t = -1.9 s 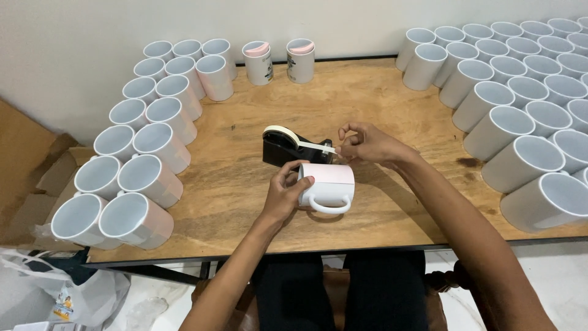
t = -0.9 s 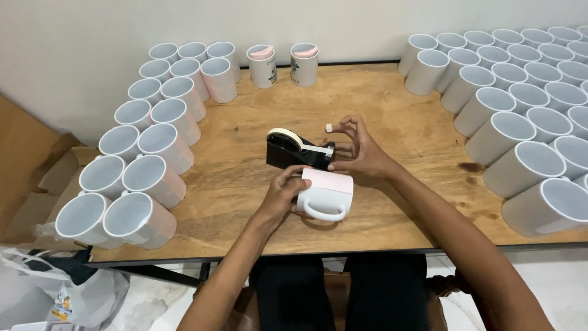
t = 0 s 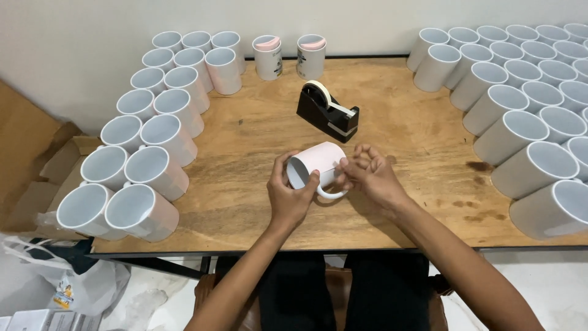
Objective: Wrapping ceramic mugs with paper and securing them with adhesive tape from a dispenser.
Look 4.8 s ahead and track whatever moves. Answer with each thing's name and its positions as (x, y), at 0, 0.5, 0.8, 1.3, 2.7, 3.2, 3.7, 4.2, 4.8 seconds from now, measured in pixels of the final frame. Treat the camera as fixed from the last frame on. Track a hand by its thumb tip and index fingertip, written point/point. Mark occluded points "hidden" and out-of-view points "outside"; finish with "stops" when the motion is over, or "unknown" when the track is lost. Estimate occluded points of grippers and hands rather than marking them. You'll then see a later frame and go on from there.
white ceramic mug: (317, 169) (321, 171) (322, 171) (320, 170) (337, 176) (332, 176) (334, 174) (329, 161) (335, 163)
pink paper sheet: (321, 158) (328, 160) (328, 161) (324, 161) (338, 167) (332, 168) (335, 165) (328, 156) (334, 159)
left hand: (319, 173)/(298, 152) (326, 180)/(305, 155) (326, 180)/(305, 155) (319, 175)/(299, 152) (329, 186)/(315, 156) (316, 175)/(308, 151) (318, 172)/(309, 150) (321, 175)/(299, 154) (333, 187)/(304, 161)
right hand: (343, 160)/(355, 152) (336, 170)/(360, 180) (333, 173)/(361, 180) (336, 178)/(362, 178) (329, 174)/(357, 145) (334, 187)/(354, 148) (338, 195)/(354, 149) (344, 175)/(358, 151) (348, 178)/(364, 147)

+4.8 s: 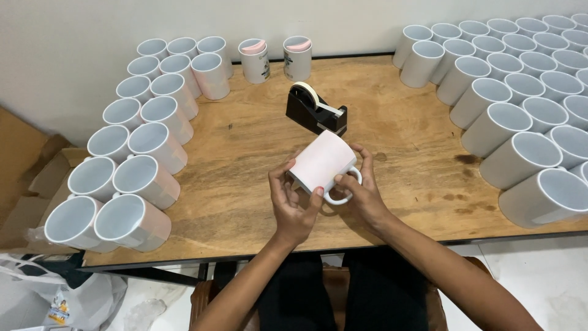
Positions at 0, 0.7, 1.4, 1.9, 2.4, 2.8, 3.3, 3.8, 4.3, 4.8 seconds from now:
white ceramic mug: (323, 164) (325, 164) (325, 164) (321, 162) (327, 184) (322, 178) (315, 179) (309, 178) (311, 189) (311, 189)
pink paper sheet: (322, 160) (323, 161) (325, 162) (319, 159) (327, 183) (322, 180) (315, 182) (305, 180) (308, 191) (308, 191)
left hand: (321, 189)/(292, 164) (324, 191)/(294, 165) (324, 191)/(294, 165) (318, 185)/(289, 159) (313, 200)/(304, 168) (298, 169)/(289, 141) (295, 161)/(300, 150) (307, 148)/(313, 147) (314, 157)/(319, 163) (315, 158)/(320, 162)
right hand: (337, 178)/(352, 147) (345, 175)/(355, 147) (346, 174)/(355, 147) (336, 176)/(345, 143) (346, 152)/(326, 172) (346, 159)/(341, 168) (335, 165)/(330, 165) (346, 144)/(346, 144) (335, 108)/(336, 110) (341, 104)/(341, 107)

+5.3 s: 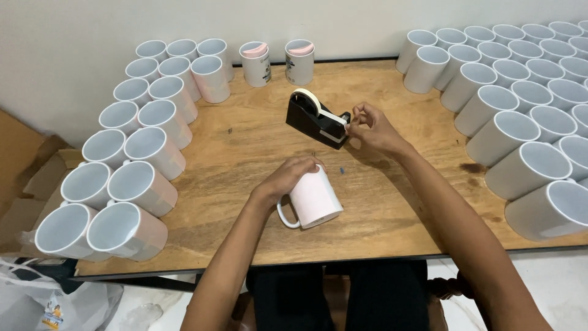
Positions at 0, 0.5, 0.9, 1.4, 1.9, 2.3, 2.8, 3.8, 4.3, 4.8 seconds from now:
small piece of tape: (346, 126) (362, 137) (321, 186) (318, 189) hidden hidden hidden hidden hidden hidden
right hand: (349, 129)/(354, 117) (365, 131)/(374, 125) (324, 187)/(338, 174) (320, 188)/(341, 171) (321, 193)/(345, 174) (322, 195)/(346, 175) (323, 193)/(342, 179) (316, 192)/(336, 179) (321, 184)/(330, 176) (322, 198)/(331, 178)

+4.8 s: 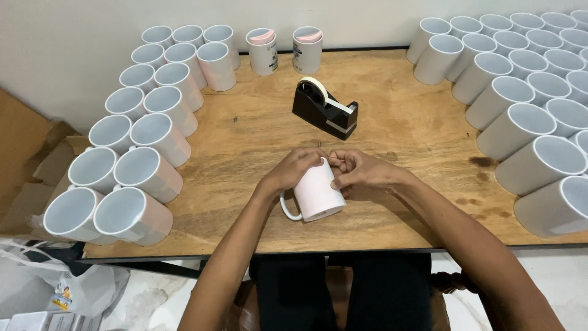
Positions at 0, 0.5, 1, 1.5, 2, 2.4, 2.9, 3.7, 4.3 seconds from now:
white ceramic mug: (317, 190) (319, 191) (319, 188) (314, 163) (311, 159) (314, 158) (314, 157) (316, 148) (275, 120)
pink paper sheet: (316, 192) (318, 193) (319, 190) (310, 175) (315, 167) (318, 166) (319, 157) (321, 143) (278, 138)
left hand: (323, 160)/(329, 164) (325, 159)/(332, 165) (327, 158)/(334, 158) (309, 153)/(318, 131) (296, 162)/(304, 129) (297, 168)/(304, 125) (298, 172)/(293, 117) (305, 167)/(281, 115) (289, 131)/(238, 77)
right hand: (327, 187)/(336, 168) (326, 179)/(336, 167) (327, 165)/(336, 165) (320, 180)/(318, 144) (317, 186)/(321, 143) (320, 185)/(327, 154) (318, 186)/(327, 155) (315, 173)/(330, 160) (269, 154)/(288, 100)

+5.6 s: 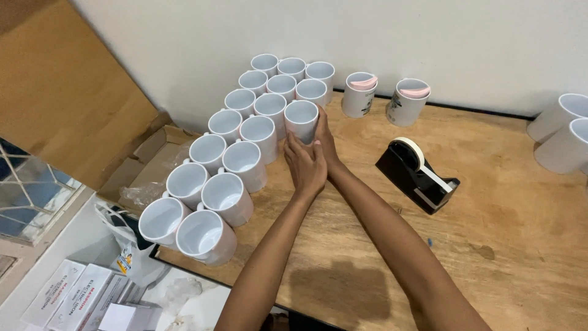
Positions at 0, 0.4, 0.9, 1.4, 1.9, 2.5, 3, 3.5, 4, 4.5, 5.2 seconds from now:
white ceramic mug: (565, 146) (565, 146) (565, 146) (565, 146) (565, 146) (565, 146) (565, 146) (565, 146) (569, 145) (577, 144) (461, 190)
left hand: (318, 143)/(290, 132) (321, 142)/(289, 130) (322, 142)/(289, 131) (322, 144)/(289, 131) (326, 143)/(289, 131) (323, 148)/(295, 133) (456, 148)/(457, 122) outside (566, 159)/(586, 143) (556, 169)/(576, 156) (470, 209)/(433, 154)
right hand: (290, 136)/(315, 102) (289, 132)/(315, 101) (290, 134)/(314, 102) (290, 134)/(315, 100) (291, 136)/(316, 103) (301, 152)/(326, 114) (425, 144)/(455, 92) outside (581, 176)/outside (580, 174)/outside (472, 229)/(521, 177)

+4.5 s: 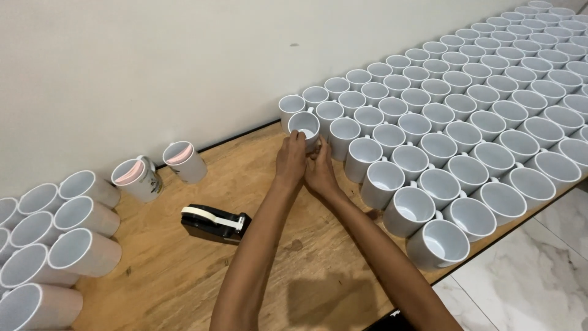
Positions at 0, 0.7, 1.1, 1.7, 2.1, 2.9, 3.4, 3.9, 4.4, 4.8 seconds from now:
white ceramic mug: (304, 130) (232, 237) (174, 281) (182, 284) (179, 285) (208, 286) (213, 282) (210, 295) (220, 300) (216, 300)
pink paper sheet: hidden hidden hidden (128, 178) (128, 176) (200, 322) (202, 318) (200, 322) (212, 327) (208, 326)
left hand: (300, 157)/(301, 144) (191, 297)/(160, 254) (121, 308)/(130, 287) (130, 300)/(140, 284) (126, 305)/(136, 286) (160, 290)/(190, 270) (182, 302)/(188, 277) outside/(176, 289) outside/(180, 296) outside/(180, 293)
right hand: (305, 159)/(319, 132) (239, 275)/(245, 214) (170, 282)/(166, 251) (135, 177)/(129, 177) (130, 175)/(128, 171) (181, 314)/(178, 307) outside outside/(202, 324) outside/(226, 314) outside/(218, 311)

